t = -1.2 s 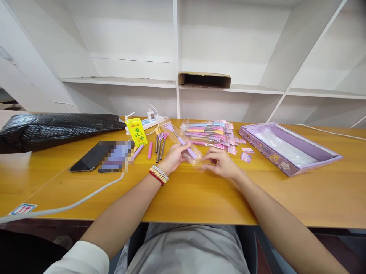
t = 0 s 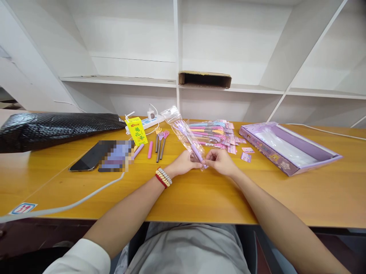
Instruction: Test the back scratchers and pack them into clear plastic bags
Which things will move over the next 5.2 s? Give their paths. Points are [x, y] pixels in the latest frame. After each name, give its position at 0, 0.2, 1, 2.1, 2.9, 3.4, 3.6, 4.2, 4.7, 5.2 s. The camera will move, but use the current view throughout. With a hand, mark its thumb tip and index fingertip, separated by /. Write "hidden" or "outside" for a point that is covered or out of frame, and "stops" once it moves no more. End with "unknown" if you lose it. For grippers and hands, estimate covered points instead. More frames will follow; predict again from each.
purple back scratcher in clear bag: [186, 139] [189, 139] [207, 136] [213, 138] [210, 151] [207, 152] stops
small pink label card: [246, 158] [246, 158] [246, 158] [246, 158] [246, 157] [244, 154] [243, 151] [232, 146] [227, 146] [232, 148]
left hand: [206, 168]/[204, 160] [206, 169]/[203, 160] [205, 161]/[203, 151] [204, 159]/[204, 153] [192, 156]/[195, 153] [191, 152]/[190, 145] [190, 147]/[187, 143] [189, 146]/[186, 144] [191, 147]/[188, 145] [191, 148]/[188, 147]
right hand: [203, 162]/[207, 162] [202, 166]/[204, 159] [202, 158]/[210, 166] [202, 158]/[211, 166] [243, 156]/[250, 154] [242, 157]/[245, 152] [242, 152]/[241, 151] [230, 146]/[232, 148] [226, 148]/[228, 150] [234, 150]/[236, 149]

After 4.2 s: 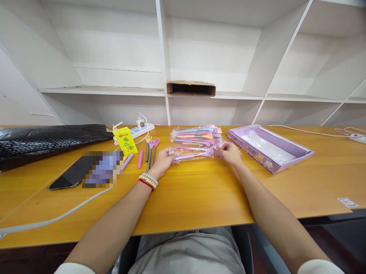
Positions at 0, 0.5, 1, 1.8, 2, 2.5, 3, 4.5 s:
small pink label card: [220, 150] [216, 150] [221, 152] [220, 147] [215, 153] [218, 152] [222, 153] [226, 146]
right hand: [219, 150]/[221, 152] [215, 152]/[218, 154] [223, 154]/[225, 153] [219, 146]/[225, 151] [215, 155]/[220, 158] [219, 156]/[222, 156] [223, 156]/[226, 157] [224, 148]/[224, 145]

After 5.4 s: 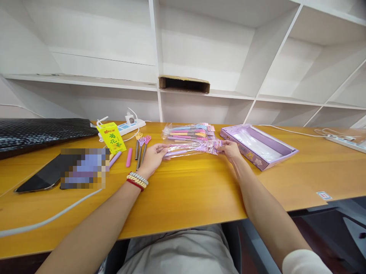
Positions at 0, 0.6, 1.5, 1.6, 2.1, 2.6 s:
small pink label card: [217, 145] [212, 145] [210, 148] stops
right hand: [214, 147]/[219, 144] [215, 145]/[213, 142] [213, 148]/[216, 146] [212, 149]/[216, 147] [209, 150]/[210, 149] [210, 150]/[212, 150]

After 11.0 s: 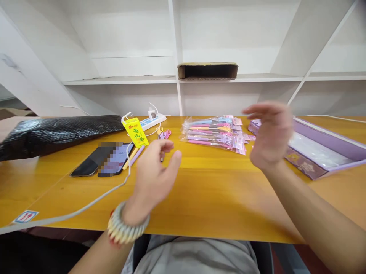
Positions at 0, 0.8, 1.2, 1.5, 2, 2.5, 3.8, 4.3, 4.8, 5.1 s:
pink-claw metal back scratcher: [166, 138] [166, 138] [166, 138] [166, 138] [166, 138] [165, 144] [213, 154] [217, 149] [221, 146] [222, 144]
pink handle grip: [148, 152] [148, 152] hidden hidden hidden hidden hidden [170, 139] [186, 156] [186, 152]
left hand: [178, 148]/[174, 142] [177, 151]/[168, 143] [167, 149]/[162, 147] [166, 149]/[162, 150] [167, 149]/[162, 150] [167, 149]/[160, 152] [156, 146]/[150, 148] [166, 147]/[168, 143] [192, 157]/[188, 158] [190, 153]/[185, 157]
right hand: [246, 129]/[232, 120] [207, 159]/[208, 156] [208, 159]/[209, 157] [208, 159]/[209, 157] [209, 160]/[209, 157] [209, 160]/[210, 158] [210, 150]/[208, 157] [217, 143]/[212, 150] [225, 140]/[216, 145] [225, 139]/[216, 144]

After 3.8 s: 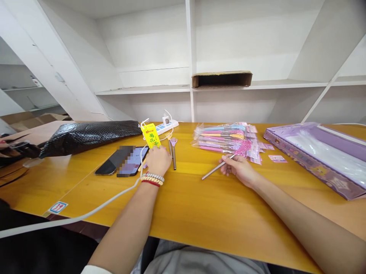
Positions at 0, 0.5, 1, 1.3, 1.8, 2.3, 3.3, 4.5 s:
pink-claw metal back scratcher: [228, 161] [231, 156] [236, 153] [237, 151] [237, 152] [235, 152] [232, 142] [226, 143]
pink handle grip: hidden [184, 144] [199, 161] [199, 158] [199, 159] [200, 157] [205, 161] [198, 161]
left hand: [169, 150]/[164, 152] [179, 151]/[181, 148] [205, 163]/[200, 163] [203, 159]/[197, 163] [204, 161]/[204, 159] [204, 159]/[205, 155] [208, 162]/[210, 156] [201, 161]/[203, 158]
right hand: [223, 157]/[221, 163] [231, 150]/[225, 157] [239, 146]/[229, 152] [239, 146]/[230, 150] [239, 146]/[229, 151] [238, 148]/[229, 152] [235, 151]/[229, 154] [236, 150]/[233, 153]

